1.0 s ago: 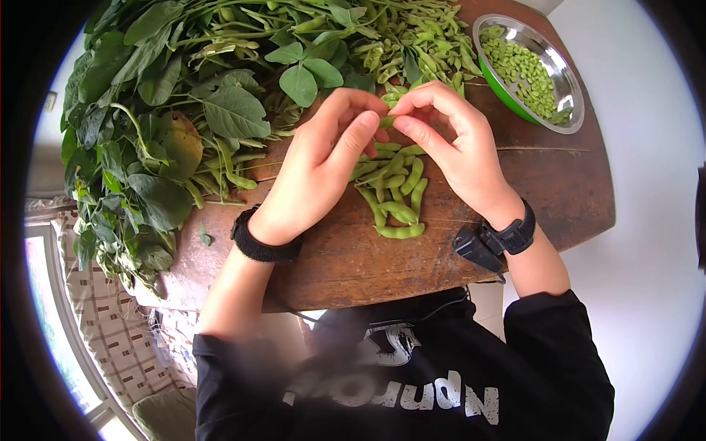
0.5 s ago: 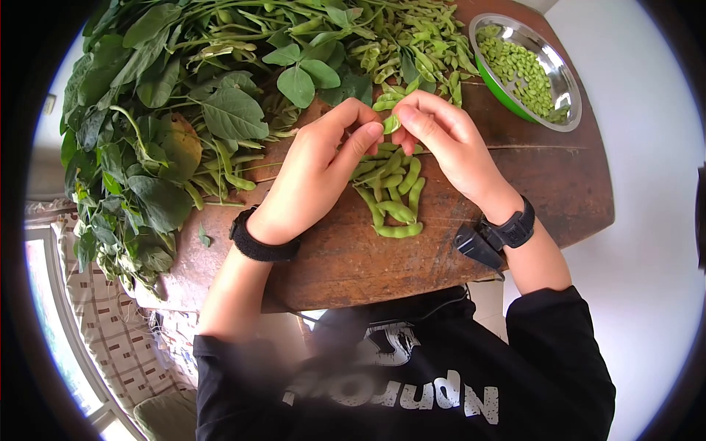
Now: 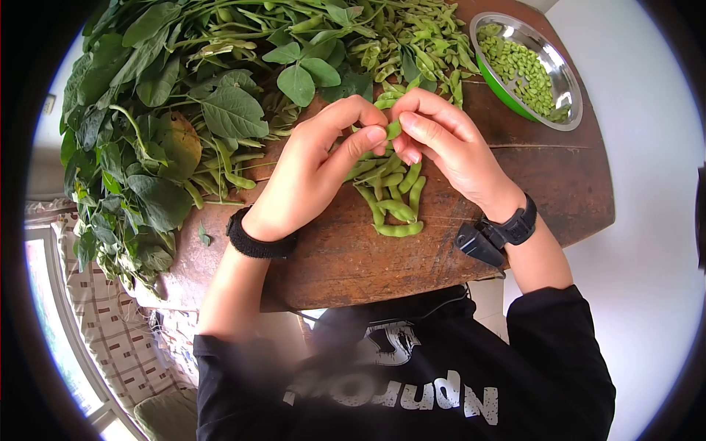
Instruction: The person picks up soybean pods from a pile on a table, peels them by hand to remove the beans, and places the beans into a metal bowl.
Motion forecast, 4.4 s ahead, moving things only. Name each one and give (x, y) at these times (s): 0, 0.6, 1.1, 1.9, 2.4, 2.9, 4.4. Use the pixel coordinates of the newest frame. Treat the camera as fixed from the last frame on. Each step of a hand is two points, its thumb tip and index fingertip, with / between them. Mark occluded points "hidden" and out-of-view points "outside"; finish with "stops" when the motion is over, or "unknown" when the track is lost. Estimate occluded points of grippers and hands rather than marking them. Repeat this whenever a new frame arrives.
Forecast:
green soybean pod: (392, 130) (393, 127) (395, 134) (383, 109) (377, 111) (382, 117) hidden
left hand: (380, 133)/(379, 133) (383, 130)/(380, 133) (381, 131)/(380, 137) (370, 114)/(371, 124) (368, 110)/(373, 112) (366, 128)/(361, 120) (384, 148)/(370, 143)
right hand: (406, 116)/(393, 129) (398, 124)/(400, 114) (403, 135)/(405, 125) (465, 71)/(460, 61) (423, 104)/(417, 99) (473, 71)/(469, 66) (401, 125)/(407, 150)

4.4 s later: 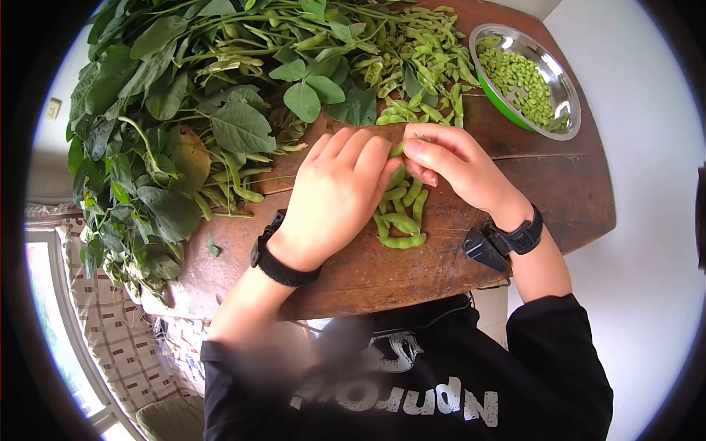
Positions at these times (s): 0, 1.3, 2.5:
right hand: (403, 142)/(409, 166) (403, 162)/(405, 153) (398, 158)/(407, 143)

